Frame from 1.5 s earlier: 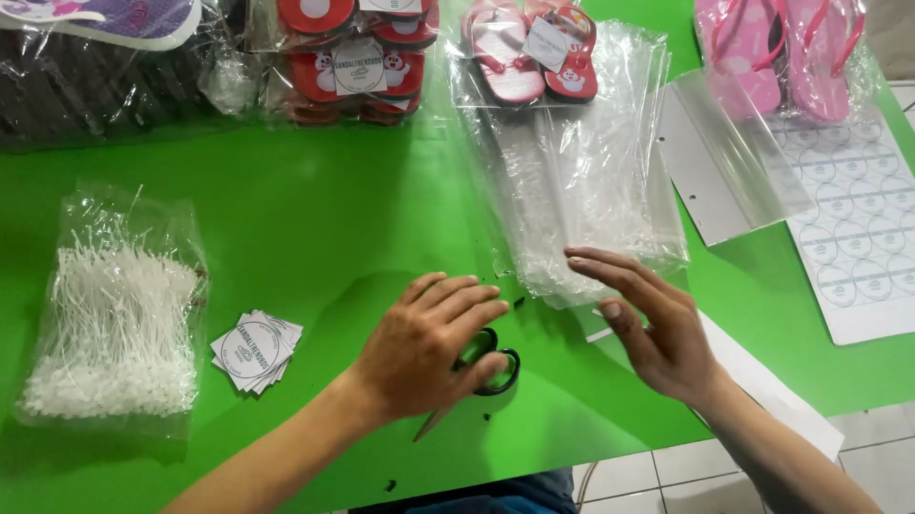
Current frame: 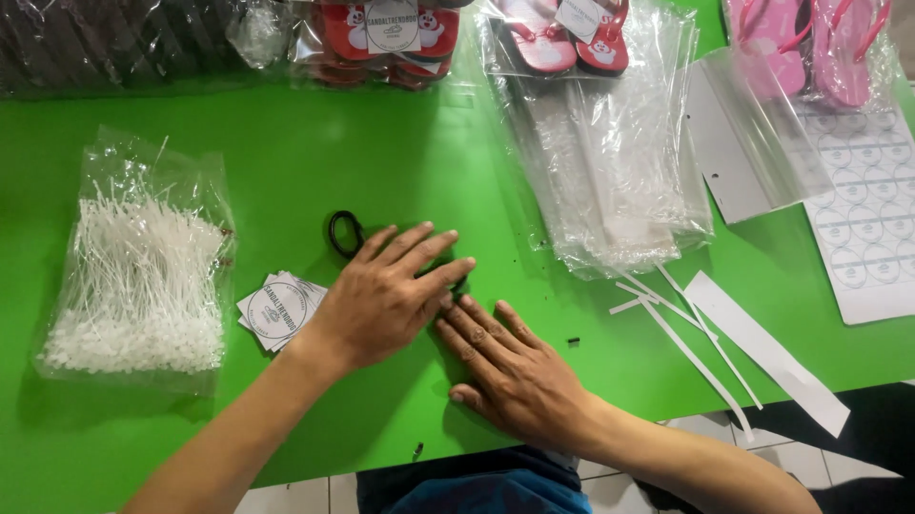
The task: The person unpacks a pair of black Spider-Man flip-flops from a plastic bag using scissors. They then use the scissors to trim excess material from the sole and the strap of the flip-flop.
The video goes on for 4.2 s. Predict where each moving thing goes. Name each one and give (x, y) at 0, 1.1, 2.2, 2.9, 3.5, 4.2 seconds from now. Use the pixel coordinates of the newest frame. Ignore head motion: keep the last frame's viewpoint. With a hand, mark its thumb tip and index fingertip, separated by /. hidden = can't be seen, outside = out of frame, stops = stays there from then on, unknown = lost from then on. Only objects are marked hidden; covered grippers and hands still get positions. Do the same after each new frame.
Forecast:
black-handled scissors: (400, 264) (377, 245) (380, 255) (379, 253) (377, 250) (396, 264)
clear bag with white header card: (755, 136) (755, 136) (756, 131) (817, 94) (712, 113) (712, 113)
white sheet of round printed labels: (862, 211) (862, 211) (862, 211) (862, 211) (862, 211) (910, 182)
left hand: (448, 292)/(469, 261) (439, 281)/(450, 230) (449, 294)/(471, 252) (450, 291)/(473, 252) (449, 294)/(472, 253) (433, 299)/(482, 277)
right hand: (447, 391)/(437, 321) (560, 340)/(576, 281) (756, 169)/(825, 118) (820, 137)/(828, 106) (802, 95)/(806, 95) (814, 205)/(836, 196)

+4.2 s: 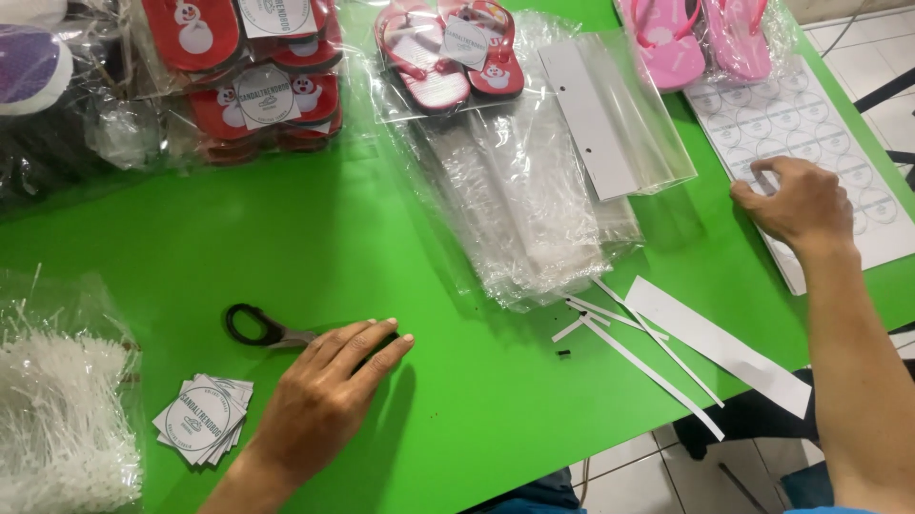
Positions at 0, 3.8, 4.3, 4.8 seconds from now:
bag of white plastic tag fasteners: (64, 400) outside outside outside
large plastic bag of assorted flip-flops: (74, 100) (74, 100) (74, 100) outside
white sheet of round printed labels: (801, 164) (682, 217) stops
left hand: (360, 367)/(403, 337) (116, 432)/outside (39, 426)/outside (180, 166)/(89, 106)

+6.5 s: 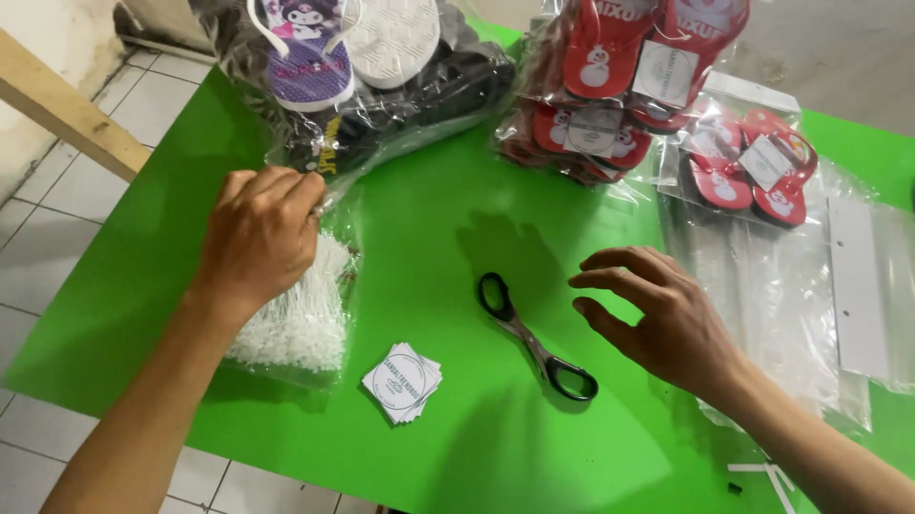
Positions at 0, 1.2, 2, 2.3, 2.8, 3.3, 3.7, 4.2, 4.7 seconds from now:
bag of white plastic tag fasteners: (297, 303) (297, 303) (297, 303) (250, 340) (242, 372) (663, 276) (728, 302) (701, 304) (701, 304)
large plastic bag of assorted flip-flops: (355, 69) (347, 63) (327, 91) (327, 119) (336, 119) (336, 119) (342, 109) (343, 134) (348, 159)
left hand: (309, 202)/(317, 198) (372, 184)/(374, 169) (337, 227)/(309, 203) (308, 327)/(165, 252) (287, 366)/(226, 305) (333, 267)/(295, 232) (302, 231)/(289, 217) (392, 275)/(387, 272) (437, 296)/(431, 295)
right hand: (576, 309)/(574, 286) (416, 180)/(414, 147) (383, 203)/(385, 190) (378, 222)/(373, 217) (389, 341)/(376, 274) (689, 241)/(734, 190) (717, 262)/(739, 218) (542, 285)/(536, 243) (450, 271)/(470, 229)

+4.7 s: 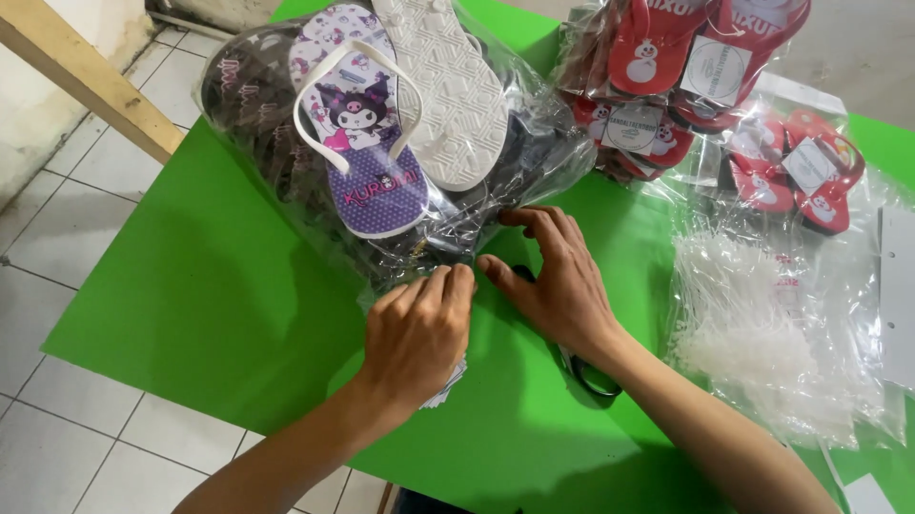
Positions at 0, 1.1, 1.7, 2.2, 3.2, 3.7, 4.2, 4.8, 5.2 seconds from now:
left hand: (468, 286)/(462, 284) (483, 256)/(450, 199) (476, 252)/(437, 178) (489, 241)/(448, 178) (465, 235)/(452, 230) (461, 231)/(449, 232) (458, 231)/(450, 244) (490, 238)/(461, 240) (472, 225)/(452, 243)
right hand: (483, 261)/(505, 219) (485, 260)/(510, 255) (502, 250)/(519, 271) (485, 237)/(504, 240) (476, 251)/(506, 227) (481, 233)/(501, 232) (489, 231)/(507, 234) (486, 236)/(511, 236) (484, 242)/(506, 239)

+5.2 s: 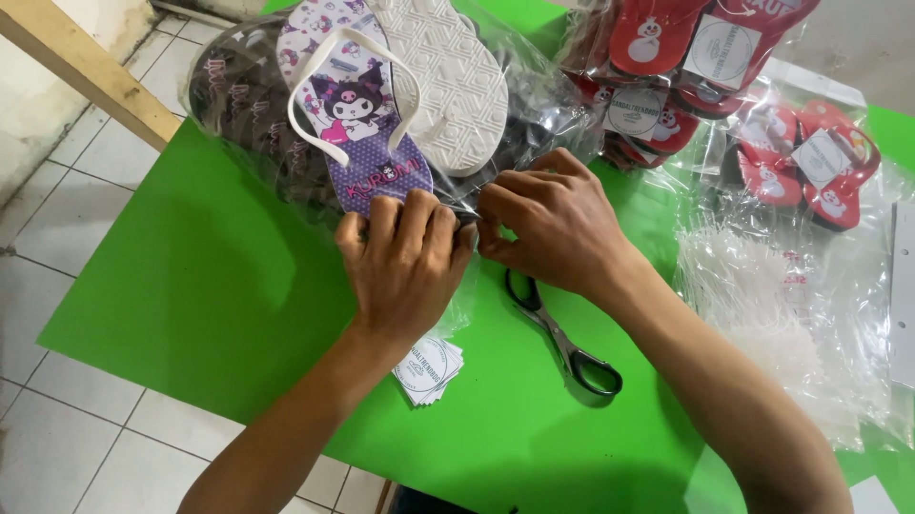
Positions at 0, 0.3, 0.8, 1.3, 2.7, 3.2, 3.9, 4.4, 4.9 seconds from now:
large plastic bag of assorted flip-flops: (389, 111) (379, 107) (366, 75) (366, 79) (363, 85) (365, 85) (373, 99) stops
left hand: (465, 214)/(444, 232) (447, 214)/(427, 227) (411, 194)/(388, 204) (411, 189)/(392, 199) (417, 185)/(392, 197) (419, 191)/(392, 206) (461, 238)/(432, 204) (437, 229)/(439, 202) (428, 240)/(435, 208)
right hand: (478, 233)/(501, 230) (491, 227)/(512, 227) (419, 227)/(440, 206) (417, 216)/(441, 215) (428, 202)/(455, 210) (444, 206)/(464, 206) (500, 223)/(485, 162) (468, 208)/(467, 178) (453, 205)/(452, 189)

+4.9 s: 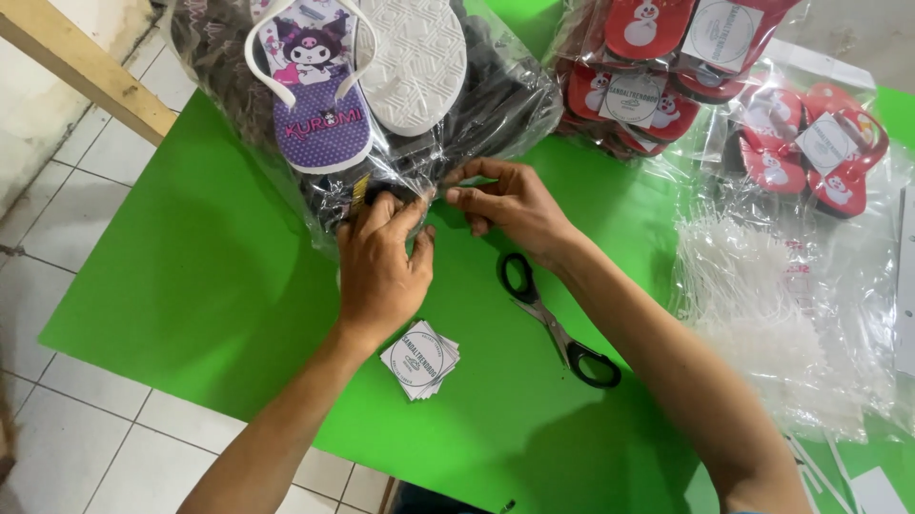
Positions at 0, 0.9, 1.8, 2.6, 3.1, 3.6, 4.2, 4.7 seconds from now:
left hand: (424, 232)/(430, 199) (469, 166)/(467, 40) (424, 225)/(407, 210) (425, 232)/(416, 205) (427, 219)/(429, 216) (414, 223)/(423, 234) (405, 230)/(418, 222) (412, 219)/(420, 209)
right hand: (448, 196)/(447, 180) (446, 202)/(451, 200) (452, 203)/(451, 190) (455, 229)/(440, 192) (454, 214)/(439, 193) (443, 200)/(424, 205) (488, 231)/(475, 220) (603, 355)/(533, 284)

